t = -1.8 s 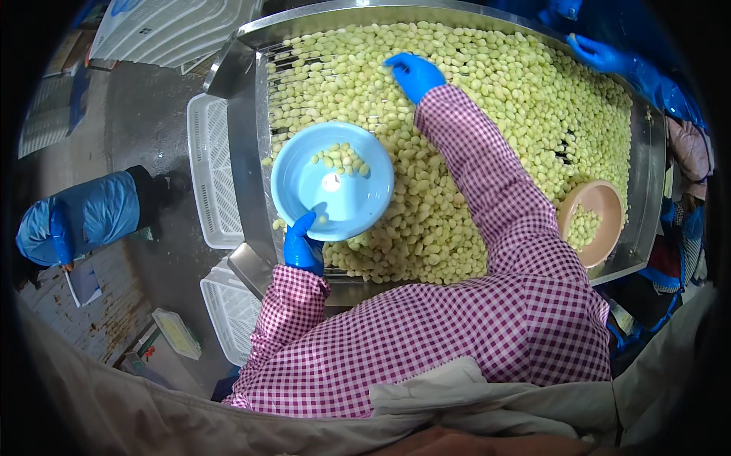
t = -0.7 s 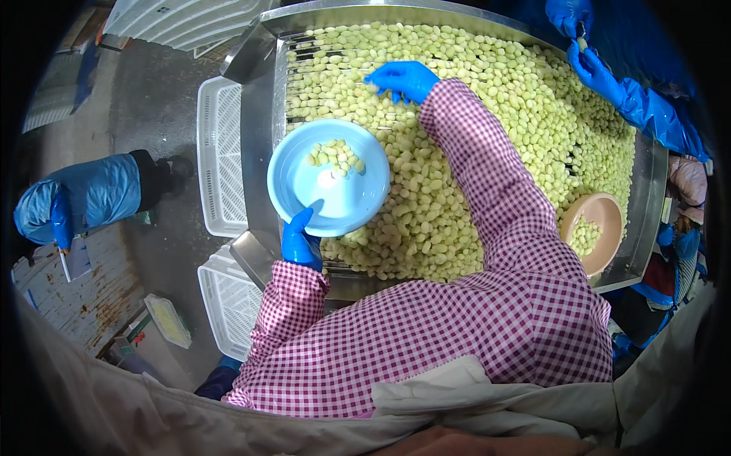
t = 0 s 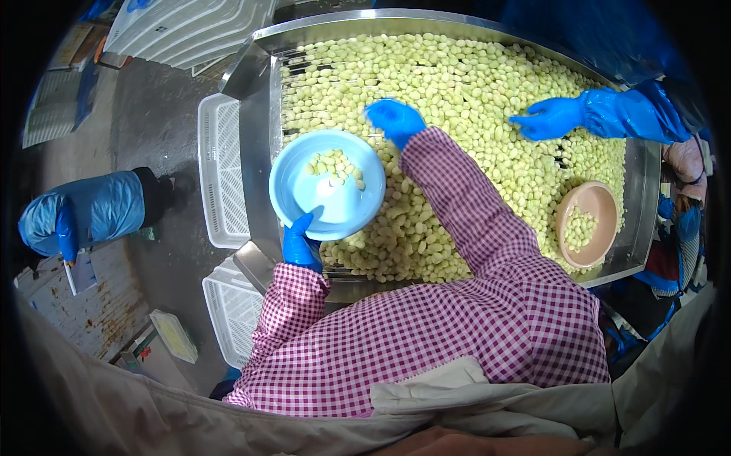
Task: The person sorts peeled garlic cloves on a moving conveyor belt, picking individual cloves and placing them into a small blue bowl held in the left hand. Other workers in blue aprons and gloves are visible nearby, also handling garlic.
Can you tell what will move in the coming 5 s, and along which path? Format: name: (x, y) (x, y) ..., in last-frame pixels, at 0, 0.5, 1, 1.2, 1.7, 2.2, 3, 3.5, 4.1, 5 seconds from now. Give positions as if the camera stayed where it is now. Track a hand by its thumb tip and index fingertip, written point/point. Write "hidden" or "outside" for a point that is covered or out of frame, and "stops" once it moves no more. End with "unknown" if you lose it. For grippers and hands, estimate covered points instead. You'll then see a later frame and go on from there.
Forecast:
small blue plastic bowl: (325, 187) (328, 185) (328, 188) (327, 187) (324, 189) (329, 197) (334, 199) (332, 194) (318, 188) (330, 185)
right hand: (375, 115)/(374, 119) (438, 114)/(437, 112) (452, 120)/(446, 117) (455, 142)/(452, 138) (448, 131)/(440, 129) (410, 154)/(404, 152) (438, 117)/(439, 114) (422, 106)/(428, 101) (457, 103)/(467, 90) (447, 102)/(448, 98)

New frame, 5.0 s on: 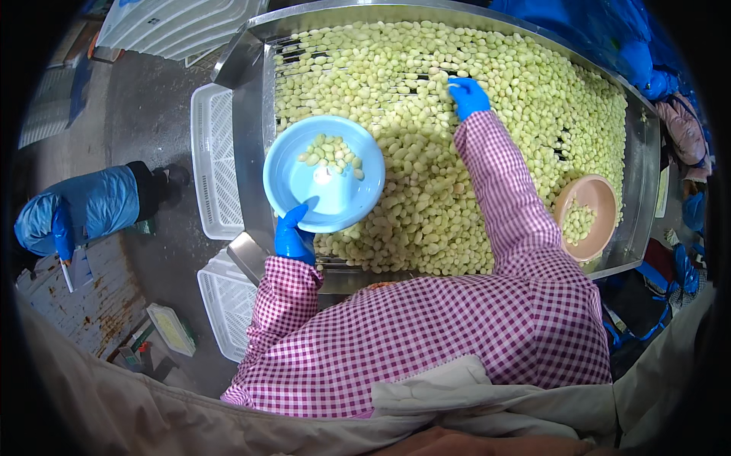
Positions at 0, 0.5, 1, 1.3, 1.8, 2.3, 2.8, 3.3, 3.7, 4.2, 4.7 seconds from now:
small blue plastic bowl: (324, 174) (327, 175) (329, 185) (332, 200) (321, 207) (316, 209) (330, 204) (329, 196) (316, 190) (304, 191) (269, 184)
peeled garlic clove: hidden hidden hidden hidden (448, 134) (439, 118) (452, 119) hidden hidden hidden hidden
left hand: (303, 208)/(295, 195) (305, 209)/(298, 194) (307, 219)/(298, 201) (310, 233)/(301, 212) (300, 241)/(297, 224) (296, 244)/(293, 227) (308, 239)/(302, 219) (306, 233)/(300, 214) (296, 229)/(292, 210) (285, 226)/(283, 209) (258, 225)/(254, 208)
right hand: (443, 90)/(444, 88) (455, 127)/(452, 123) (460, 130)/(460, 123) (430, 148)/(427, 146) (435, 144)/(442, 130) (442, 122)/(440, 114) (440, 122)/(445, 121) (427, 179)/(433, 157) (436, 173)/(447, 153) (477, 176)/(503, 165) (424, 182)/(420, 174)

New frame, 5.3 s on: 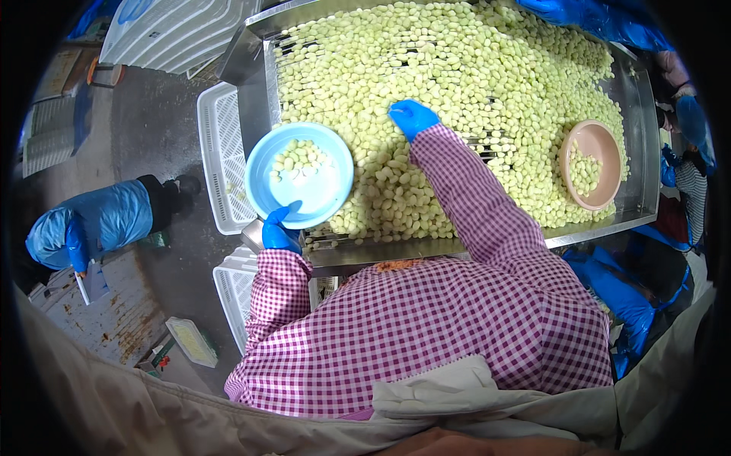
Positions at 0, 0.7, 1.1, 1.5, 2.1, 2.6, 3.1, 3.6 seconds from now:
small blue plastic bowl: (299, 176) (322, 173) (306, 175) (328, 187) (320, 183) (327, 193) (316, 202) (316, 206)
left hand: (284, 209)/(279, 196) (300, 205)/(302, 194) (289, 210)/(287, 197) (305, 216)/(303, 204) (300, 213)/(296, 200) (307, 223)/(306, 206) (297, 236)/(295, 220) (296, 241)/(296, 223)
right hand: (389, 116)/(390, 117) (403, 134)/(396, 132) (425, 181)/(423, 175) (403, 168)/(400, 167) (406, 202)/(413, 189) (396, 173)/(390, 167) (418, 159)/(412, 151) (420, 161)/(417, 157)

